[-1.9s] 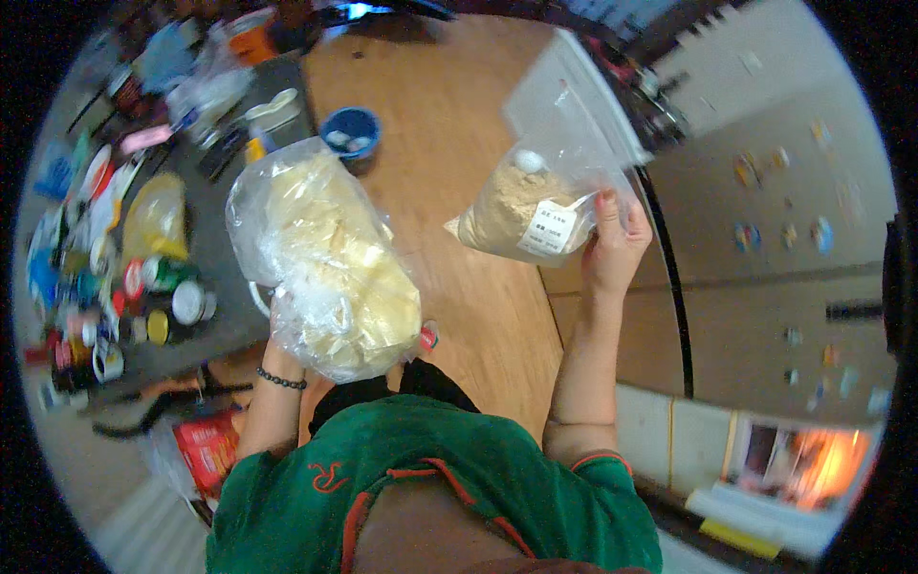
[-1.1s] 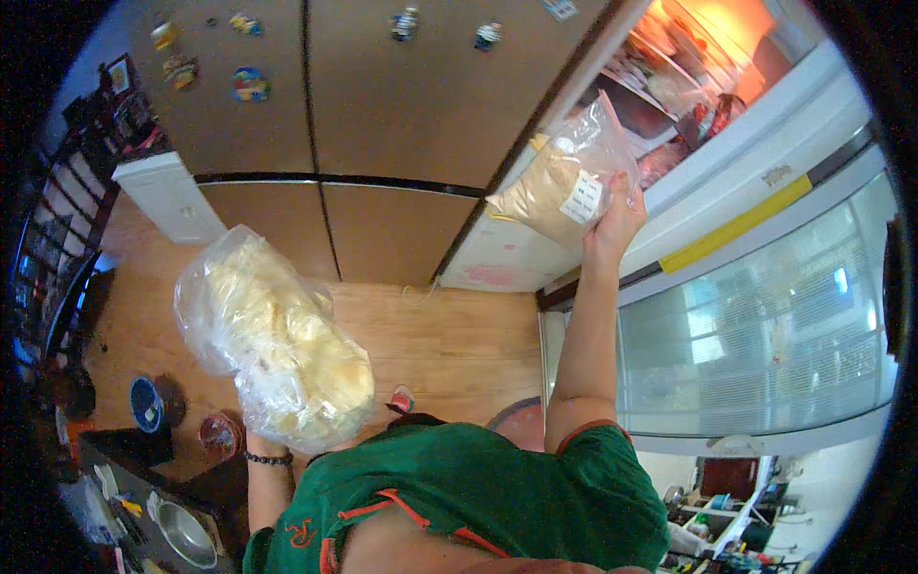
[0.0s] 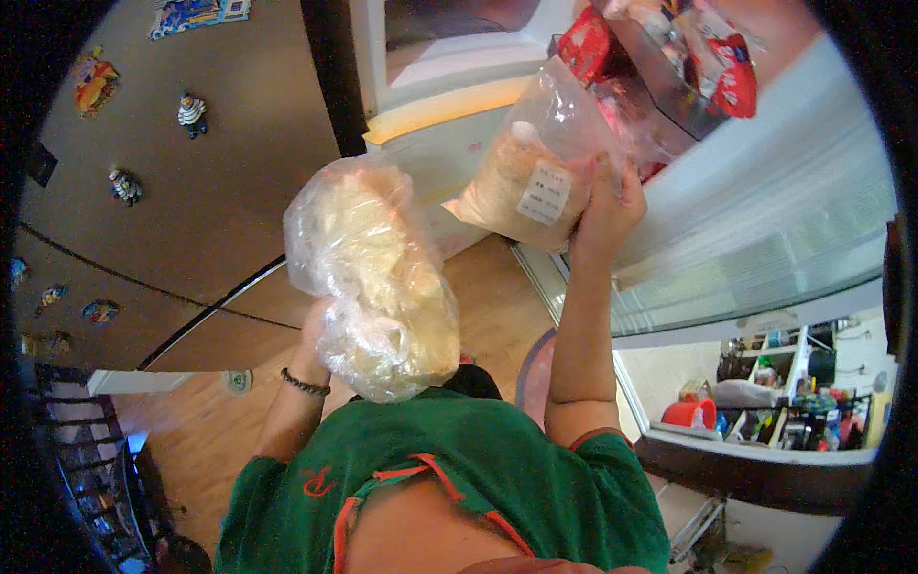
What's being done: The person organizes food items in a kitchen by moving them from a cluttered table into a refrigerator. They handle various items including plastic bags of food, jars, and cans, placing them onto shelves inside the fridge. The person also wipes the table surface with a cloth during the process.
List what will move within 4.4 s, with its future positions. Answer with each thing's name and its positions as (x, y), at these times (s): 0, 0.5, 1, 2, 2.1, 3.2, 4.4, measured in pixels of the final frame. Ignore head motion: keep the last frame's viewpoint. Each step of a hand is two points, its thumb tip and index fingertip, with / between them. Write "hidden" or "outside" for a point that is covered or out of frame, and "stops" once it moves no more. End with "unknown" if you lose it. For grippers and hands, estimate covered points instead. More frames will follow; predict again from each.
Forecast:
large clear plastic bag of pale yellow food: (373, 278) (372, 267) (366, 259) stops
labeled zip bag of tan powder: (534, 166) (467, 105) (456, 105) (485, 117) (481, 118) (464, 102) (463, 86)
left hand: (338, 284)/(361, 277) (347, 284)/(352, 258) (337, 282)/(343, 254) (341, 274)/(349, 247) (341, 275)/(349, 247) (341, 276)/(345, 246) (338, 275)/(341, 247)
right hand: (603, 155)/(596, 157) (530, 69)/(524, 64) (518, 62)/(511, 70) (547, 78)/(539, 74) (546, 77)/(537, 72) (529, 63)/(523, 56) (521, 49)/(512, 41)

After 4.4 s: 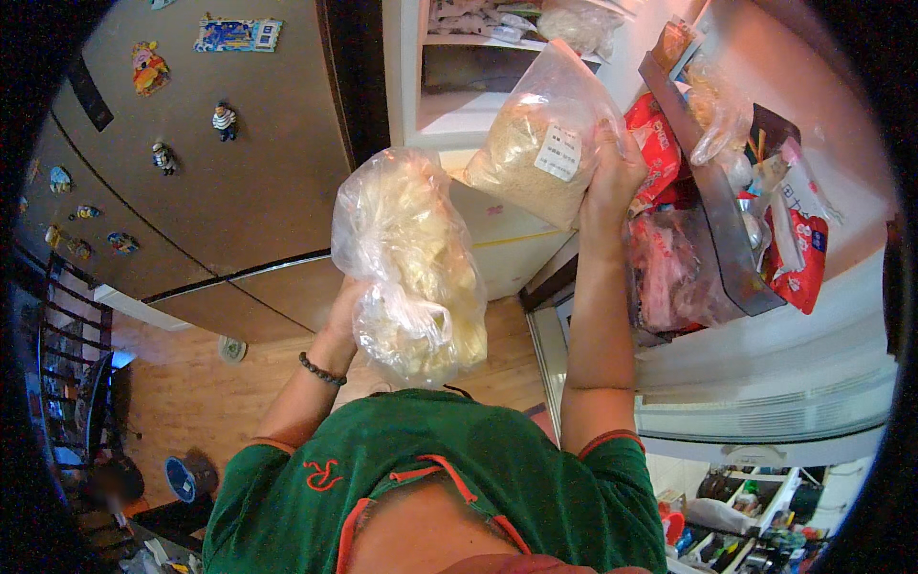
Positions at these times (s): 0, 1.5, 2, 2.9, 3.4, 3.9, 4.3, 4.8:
large clear plastic bag of pale yellow food: (410, 267) (451, 256) (437, 249) (442, 242) (451, 213) (421, 183) (431, 182) (438, 184)
labeled zip bag of tan powder: (544, 143) (497, 161) (475, 157) (479, 152) (487, 119) (456, 87) (459, 81) (468, 92)
left hand: (378, 278)/(388, 255) (423, 243)/(443, 236) (410, 237)/(431, 228) (412, 232)/(433, 224) (414, 206)/(436, 202) (390, 176)/(412, 175) (402, 174)/(421, 173) (411, 172)/(429, 174)
right hand: (604, 124)/(597, 114) (553, 137)/(549, 138) (502, 185)/(503, 138) (516, 196)/(510, 155) (521, 138)/(517, 128) (493, 80)/(484, 84) (492, 68)/(485, 69) (495, 82)/(493, 79)

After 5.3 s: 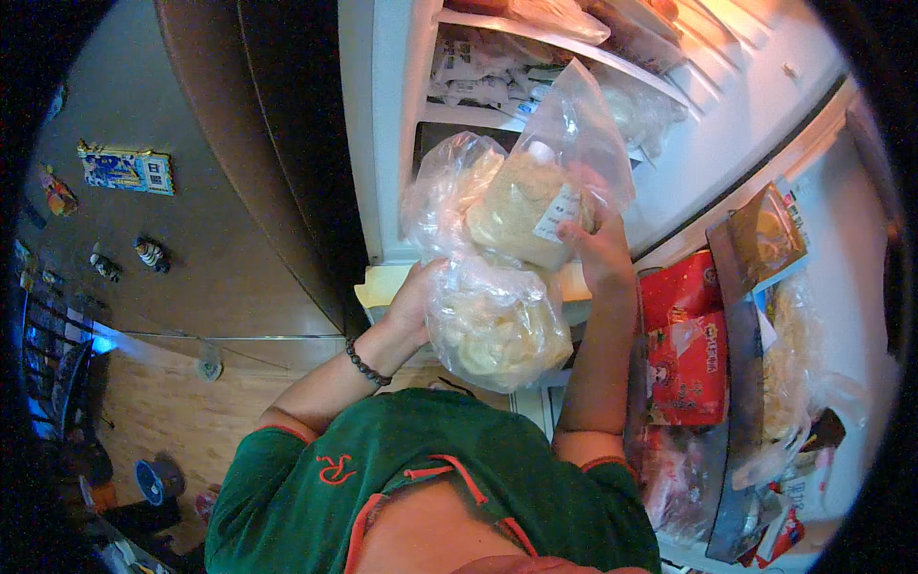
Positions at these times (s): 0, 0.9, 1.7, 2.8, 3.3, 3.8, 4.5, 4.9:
large clear plastic bag of pale yellow food: (479, 273) (484, 268) (484, 268) (486, 263) (480, 247) (476, 240) (487, 215) (499, 192)
labeled zip bag of tan powder: (542, 184) (543, 177) (540, 178) (554, 165) outside outside hidden hidden
left hand: (455, 260)/(476, 257) (456, 254)/(473, 247) (453, 253)/(474, 248) (454, 240)/(475, 239) (445, 243)/(460, 230) (441, 251)/(449, 227) (446, 230)/(468, 218) (465, 208)/(480, 192)
right hand: (563, 221)/(570, 175) (573, 184)/(569, 166) (585, 174)/(564, 170) (594, 230)/(595, 157) outside outside (613, 107)/(583, 90) (579, 158)/(549, 136)

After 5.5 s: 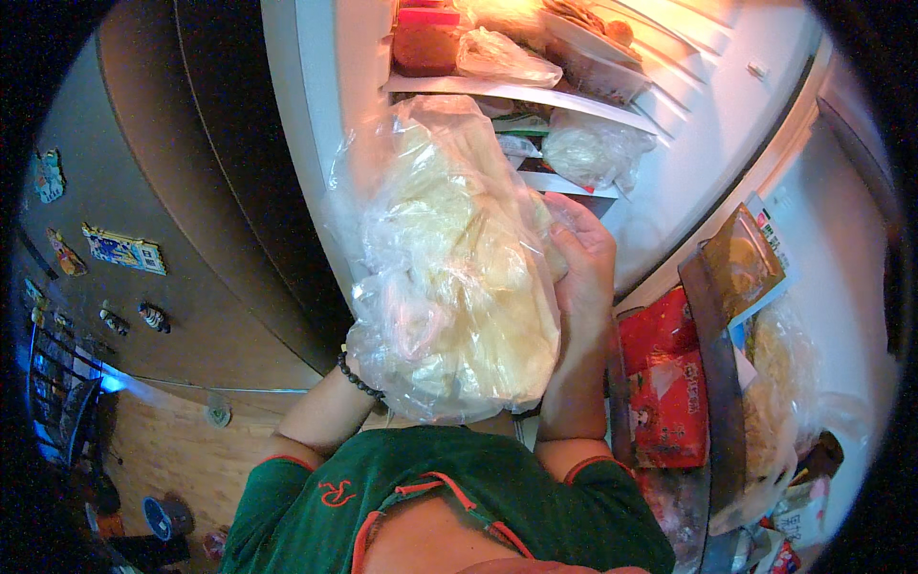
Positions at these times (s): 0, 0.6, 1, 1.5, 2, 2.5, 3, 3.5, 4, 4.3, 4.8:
large clear plastic bag of pale yellow food: (453, 261) (474, 286) (475, 271) (496, 242) (486, 248) (483, 247) (483, 247) hidden hidden hidden hidden
left hand: (421, 259)/(445, 249) (450, 300)/(462, 289) (476, 299)/(493, 300) (526, 287)/(538, 288) (466, 272)/(498, 282) (411, 329)/(434, 326) (502, 292)/(504, 292) (483, 376)/(483, 377) (410, 479)/(405, 483) (402, 525)/(400, 534) (330, 550)/outside
right hand: (551, 227)/(548, 195) (535, 249)/(530, 231) (509, 244)/(498, 212) (552, 236)/(555, 229) (545, 289)/(566, 257) (502, 298)/(546, 268) (549, 202)/(542, 196) (507, 275)/(503, 273) (396, 340)/(377, 338) (336, 418)/(319, 423) (285, 431)/(276, 447)

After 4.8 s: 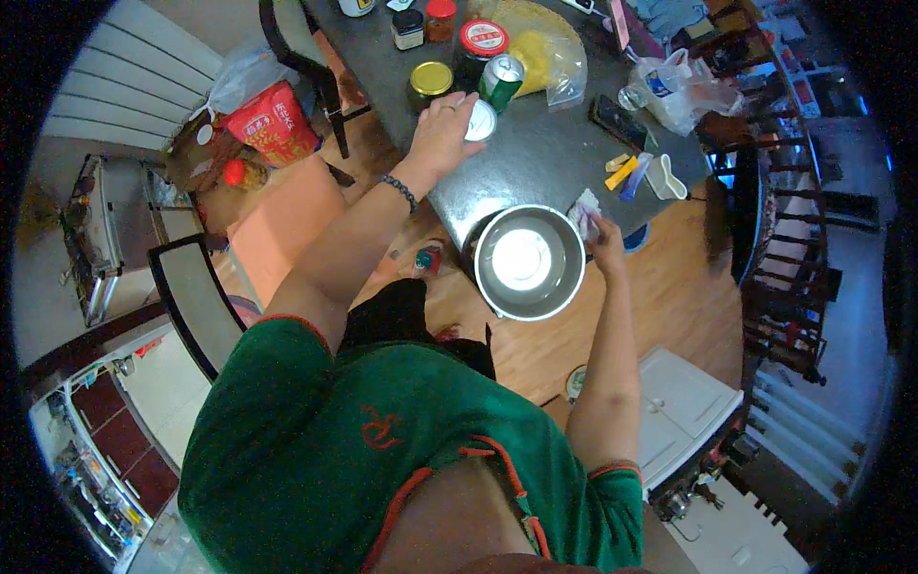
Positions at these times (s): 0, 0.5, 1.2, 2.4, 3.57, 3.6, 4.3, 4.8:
glass jar of green food with gold lid: (430, 85) (434, 80) (528, 160) (650, 295) (597, 162) (591, 160) (571, 155) (571, 155)
green beer can: (499, 83) (499, 83) (499, 83) (499, 83) (499, 83) (499, 83) (506, 78) (559, 105)
white and lilac cloth: (585, 214) (607, 202) (521, 184) (668, 252) (625, 220) (631, 219) (625, 220) (581, 94)
left hand: (477, 143)/(472, 95) (446, 94)/(417, 56) (523, 178)/(507, 122) (626, 286)/(629, 216) (601, 188)/(603, 136) (595, 184)/(596, 135) (515, 102)/(482, 64) (572, 121)/(563, 79)
right hand: (593, 240)/(593, 213) (610, 216)/(612, 206) (545, 179)/(560, 140) (664, 225)/(642, 203) (643, 214)/(632, 201) (650, 215)/(639, 200) (653, 234)/(635, 209) (585, 128)/(601, 101)

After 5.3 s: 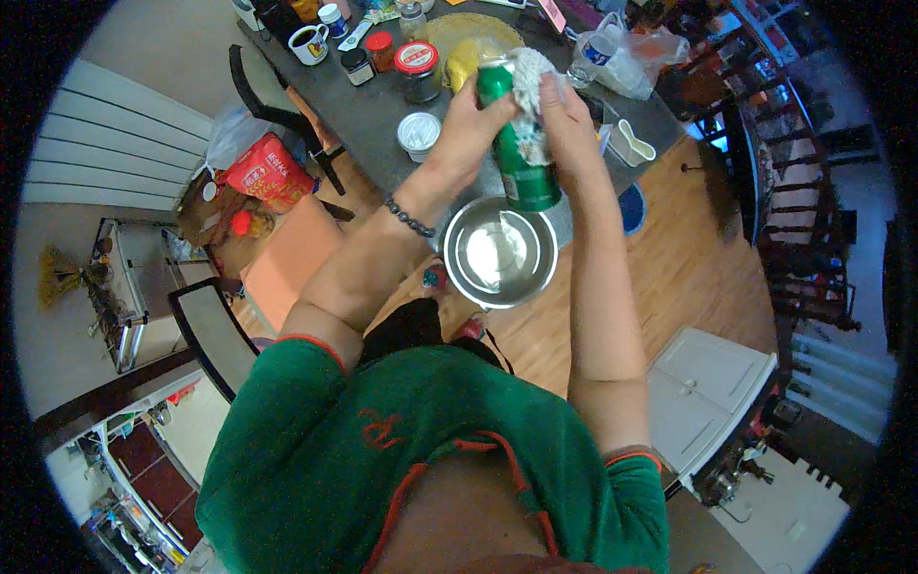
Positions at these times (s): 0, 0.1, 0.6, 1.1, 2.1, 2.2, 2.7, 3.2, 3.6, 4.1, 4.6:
green beer can: (518, 139) (512, 134) (539, 147) (483, 90) (493, 106) (493, 106) (493, 106) (493, 106) (493, 106) (493, 106) hidden
large glass jar of dark food with red lid: (417, 70) (417, 70) (417, 70) (417, 70) (421, 68) (421, 68) (437, 73) (504, 112) (559, 157) (562, 178) (512, 134)
white and lilac cloth: (532, 100) (535, 95) (578, 186) (564, 203) (562, 186) (556, 185) (502, 94) (515, 129) (612, 195) (633, 165) (575, 183)
left hand: (520, 91)/(515, 73) (512, 74)/(516, 66) (536, 89)/(547, 92) (504, 93)/(469, 45) (437, 79)/(403, 52) (436, 76)/(402, 53) (427, 61)/(419, 39) (503, 93)/(501, 75) (534, 99)/(551, 75) (563, 165)/(555, 102) (510, 156)/(490, 73)
right hand: (543, 85)/(532, 81) (537, 112)/(536, 103) (583, 143)/(535, 138) (580, 182)/(564, 168) (584, 171)/(569, 163) (576, 171)/(562, 164) (474, 132)/(487, 100) (507, 130)/(546, 90) (608, 144)/(580, 126) (619, 123)/(576, 118) (575, 148)/(515, 136)

